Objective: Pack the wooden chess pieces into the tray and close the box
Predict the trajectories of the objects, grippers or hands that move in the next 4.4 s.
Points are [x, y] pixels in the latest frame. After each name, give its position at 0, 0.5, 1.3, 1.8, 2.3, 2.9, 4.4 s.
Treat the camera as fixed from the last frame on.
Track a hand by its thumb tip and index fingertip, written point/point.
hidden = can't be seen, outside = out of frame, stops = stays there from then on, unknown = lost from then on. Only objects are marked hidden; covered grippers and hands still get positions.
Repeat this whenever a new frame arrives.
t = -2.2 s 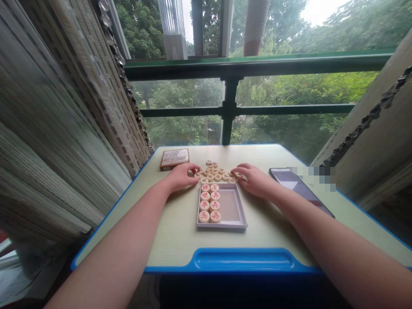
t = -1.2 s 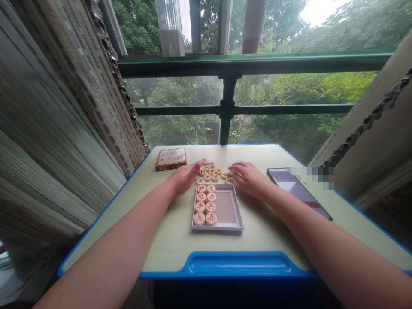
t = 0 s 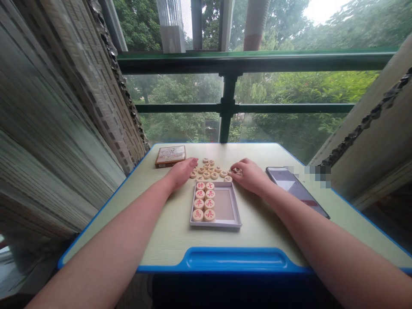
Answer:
round wooden chess piece with black character: [234, 172] [226, 187] stops
round wooden chess piece with black character: hidden hidden hidden hidden hidden [234, 172] [225, 172]
left hand: [196, 159]/[199, 161] [194, 162]/[191, 169] [200, 165]/[192, 173] [200, 167]/[192, 175] [196, 167]/[193, 174] [207, 177]/[204, 181] [201, 169]/[194, 178]
right hand: [230, 172]/[231, 169] [229, 191]/[225, 184] [228, 191]/[224, 189] [226, 191]/[223, 189] [233, 179]/[226, 176] [233, 172]/[232, 171] [226, 179]/[218, 168]

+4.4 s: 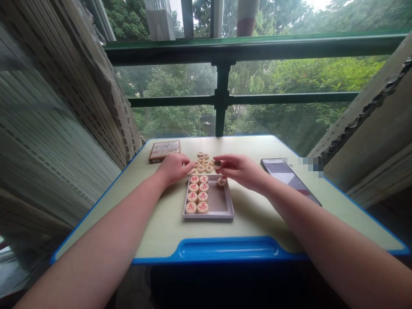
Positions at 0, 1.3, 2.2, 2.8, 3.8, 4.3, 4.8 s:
round wooden chess piece with black character: [218, 164] [222, 178] [221, 178] [221, 183] [222, 191] [223, 188] [223, 191]
right hand: [220, 171]/[211, 161] [219, 183]/[221, 177] [218, 181]/[220, 179] [222, 185]/[224, 187] [224, 195]/[222, 192] [223, 192]/[218, 190] [222, 182]/[216, 185]

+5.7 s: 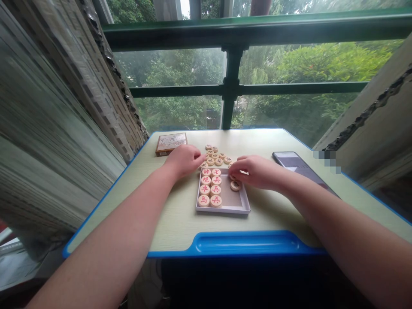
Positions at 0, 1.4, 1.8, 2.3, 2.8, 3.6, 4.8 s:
round wooden chess piece with black character: hidden hidden hidden [219, 149] [237, 145] [236, 172] [235, 173]
right hand: [234, 174]/[229, 177] [235, 175]/[228, 173] [230, 155]/[225, 154] [218, 151]/[216, 150] [231, 145]/[229, 144] [233, 176]/[233, 172] [238, 168]/[236, 167]

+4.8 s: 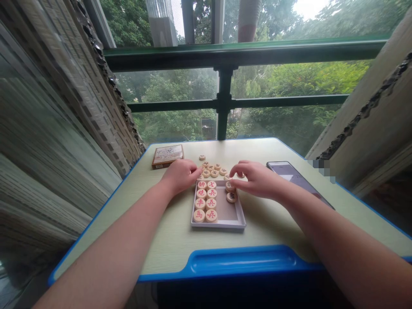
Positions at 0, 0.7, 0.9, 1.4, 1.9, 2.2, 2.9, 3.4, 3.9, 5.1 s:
left hand: [201, 168]/[192, 179] [203, 167]/[198, 176] [193, 162]/[195, 166] [193, 174]/[197, 168] [192, 171]/[199, 166] [206, 167]/[210, 168] [203, 156]/[210, 175] [205, 158]/[208, 177] [206, 163]/[209, 170] [205, 165]/[203, 177]
right hand: [232, 180]/[231, 179] [240, 172]/[236, 172] [239, 173]/[234, 172] [235, 171]/[231, 171] [232, 170]/[225, 171] [231, 169]/[222, 170] [220, 171]/[213, 172] [224, 168]/[220, 171] [229, 169]/[224, 171] [236, 175]/[232, 174]

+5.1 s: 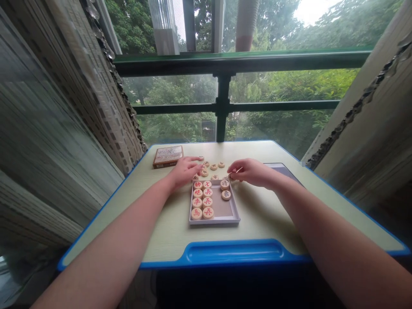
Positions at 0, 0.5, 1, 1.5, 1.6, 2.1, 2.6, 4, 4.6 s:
round wooden chess piece with black character: [232, 177] [238, 181] [232, 179] [226, 190] stops
left hand: [203, 165]/[201, 176] [202, 165]/[199, 173] [200, 163]/[195, 172] [195, 159]/[191, 168] [195, 160]/[192, 168] [195, 159]/[191, 167] [196, 161]/[192, 170] [194, 160]/[192, 166] [198, 174]/[194, 173]
right hand: [232, 175]/[228, 174] [240, 179]/[234, 180] [236, 185]/[231, 179] [229, 197]/[224, 190] [229, 197]/[224, 190] [228, 195]/[221, 192] [230, 197]/[224, 194] [229, 179]/[222, 178] [235, 173]/[229, 173]

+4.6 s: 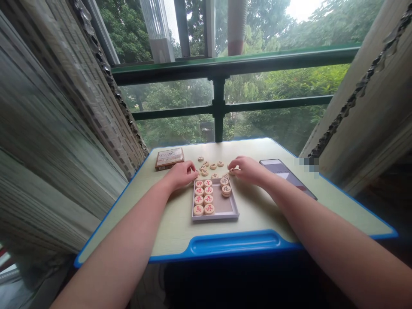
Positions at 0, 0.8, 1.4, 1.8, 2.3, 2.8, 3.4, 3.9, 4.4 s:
round wooden chess piece with black character: hidden hidden hidden [230, 171] [228, 167] [228, 200] stops
left hand: [198, 174]/[195, 173] [201, 175]/[198, 171] [199, 169]/[197, 172] [199, 169]/[196, 172] [201, 166]/[198, 171] [202, 170]/[196, 176] stops
right hand: [234, 171]/[228, 172] [228, 171]/[227, 167] [225, 175]/[223, 172] [226, 175]/[226, 170] [224, 170]/[229, 167] [231, 207]/[231, 197] [228, 209]/[227, 199] [230, 206]/[225, 205] [230, 204]/[225, 206]

